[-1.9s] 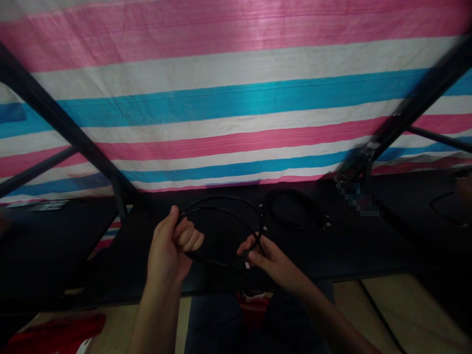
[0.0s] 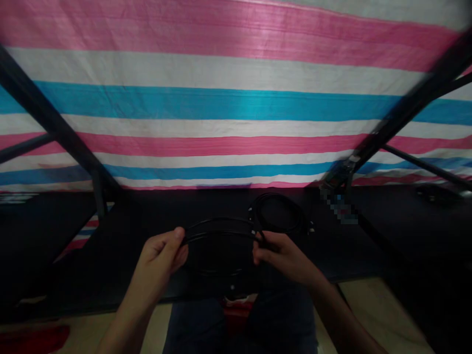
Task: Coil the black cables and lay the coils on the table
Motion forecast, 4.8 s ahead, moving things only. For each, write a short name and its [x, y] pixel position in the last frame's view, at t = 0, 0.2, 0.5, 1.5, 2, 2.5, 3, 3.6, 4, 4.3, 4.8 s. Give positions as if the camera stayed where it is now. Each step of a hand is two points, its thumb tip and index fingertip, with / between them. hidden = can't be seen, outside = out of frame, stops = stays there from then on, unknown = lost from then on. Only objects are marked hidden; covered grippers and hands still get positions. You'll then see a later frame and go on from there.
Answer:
black cable: [221, 246] [223, 246] [246, 231] [266, 213] [267, 217] [268, 220] [268, 220] hidden hidden hidden hidden
stack of coiled black cables: [280, 214] [280, 214] [280, 214] [280, 214] [280, 214] [280, 214] [280, 214] [273, 213] [256, 214] [247, 216] [240, 216]
left hand: [191, 231]/[179, 261] [183, 228]/[179, 261] [212, 231]/[220, 246] [246, 203]/[247, 209] [248, 214]/[241, 208] [247, 219]/[240, 210] [252, 222]/[246, 211] [282, 242]/[277, 224] [265, 238]/[257, 232] [257, 243]/[250, 235] [250, 243]/[248, 239]
right hand: [247, 251]/[253, 260] [258, 242]/[255, 261] [278, 218]/[269, 225] [334, 206]/[336, 203] [345, 213]/[343, 211] [343, 216]/[341, 211] [343, 215]/[339, 212] [304, 216]/[307, 210] [285, 212]/[292, 203] [272, 214]/[278, 208] [257, 220]/[266, 206]

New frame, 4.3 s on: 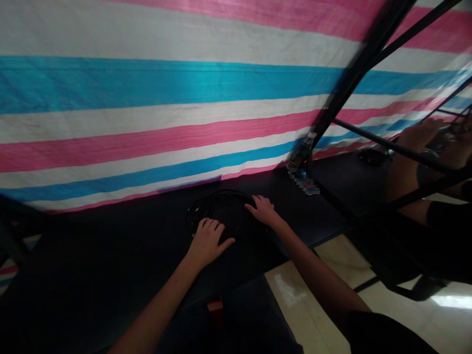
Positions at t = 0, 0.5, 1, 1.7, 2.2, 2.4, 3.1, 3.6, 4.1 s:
stack of coiled black cables: [221, 212] [214, 215] [202, 221] [208, 220] [209, 218] [211, 218] [209, 219] [211, 220] [177, 234]
left hand: [234, 239]/[226, 232] [227, 241]/[225, 236] [229, 242]/[224, 232] [195, 211]/[189, 204] [196, 207]/[190, 205] [194, 207]/[193, 204] [188, 212]/[184, 209] [194, 224]/[180, 213] [157, 229]/[151, 220]
right hand: [247, 204]/[252, 196] [232, 214]/[239, 198] [218, 216]/[223, 199] [223, 203]/[223, 200] [220, 200]/[219, 196] [217, 199]/[217, 195] [222, 197]/[220, 195] [223, 203]/[223, 193] [195, 225]/[197, 209]

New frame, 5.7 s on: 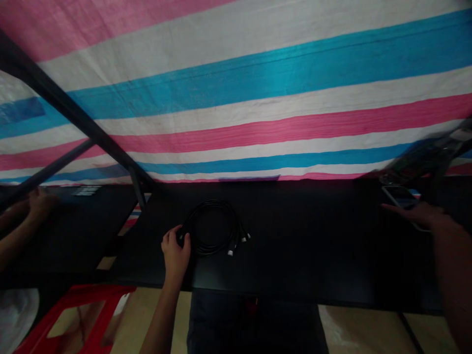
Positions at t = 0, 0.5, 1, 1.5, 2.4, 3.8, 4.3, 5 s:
black cable: hidden hidden hidden hidden [194, 243] [237, 296] [243, 279] [255, 295]
left hand: [187, 233]/[182, 226] [189, 234]/[180, 226] [189, 233]/[180, 225] [208, 207]/[209, 202] [203, 226]/[197, 229] unknown

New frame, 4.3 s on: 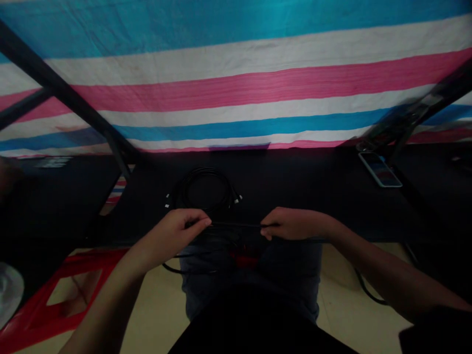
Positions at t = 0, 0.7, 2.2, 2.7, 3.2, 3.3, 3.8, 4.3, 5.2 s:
black cable: [236, 224] [247, 237] [260, 221] [259, 278] [247, 287] [247, 285] [243, 283] [244, 288] [240, 258]
left hand: [213, 221]/[211, 233] [237, 231]/[232, 240] [222, 246]/[226, 257] [218, 277]/[220, 289] [226, 290]/[226, 300] [227, 287]/[228, 298] [229, 289]/[228, 303] [237, 292]/[242, 301] [233, 262]/[232, 278]

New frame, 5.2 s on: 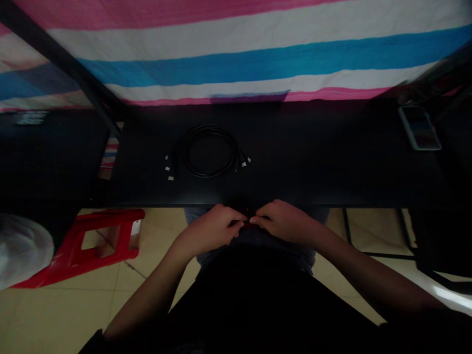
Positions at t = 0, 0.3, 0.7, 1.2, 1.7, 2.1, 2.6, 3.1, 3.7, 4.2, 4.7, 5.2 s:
black cable: [248, 220] [248, 217] [249, 215] [250, 214] [254, 204] [256, 203] [257, 199] [258, 202] [256, 201] [262, 199] [269, 199] [266, 197]
left hand: [241, 224]/[239, 238] [245, 220]/[237, 235] [244, 219]/[239, 232] [249, 217]/[244, 231] [250, 208]/[252, 218] [246, 206]/[256, 208] [247, 204]/[257, 203] [246, 208]/[255, 206] [243, 202]/[253, 205] [248, 203]/[254, 209] [256, 202]/[250, 222] [262, 198]/[256, 214]
right hand: [252, 218]/[261, 228] [252, 215]/[266, 227] [253, 214]/[268, 225] [256, 211]/[272, 220] [259, 206]/[278, 211] [261, 205]/[276, 212] [264, 201]/[267, 210] [269, 201]/[260, 209] [267, 200]/[269, 210] [268, 196]/[278, 207] [287, 195]/[292, 206] [270, 197]/[287, 207]

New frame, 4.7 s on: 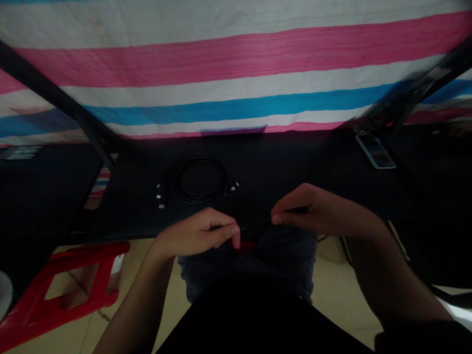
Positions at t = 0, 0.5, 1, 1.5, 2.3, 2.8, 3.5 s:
black cable: [255, 224] [254, 222] [253, 215] [251, 218] [248, 218] [238, 196] [231, 204]
left hand: [243, 227]/[239, 248] [250, 222]/[245, 240] [240, 225]/[233, 242] [236, 227]/[237, 244] [227, 227]/[239, 227] [221, 207]/[234, 195] [219, 213]/[225, 217]
right hand: [269, 220]/[277, 230] [257, 221]/[274, 230] [264, 214]/[277, 225] [269, 216]/[271, 227] [261, 213]/[280, 221] [243, 202]/[257, 210] [238, 199]/[253, 206]

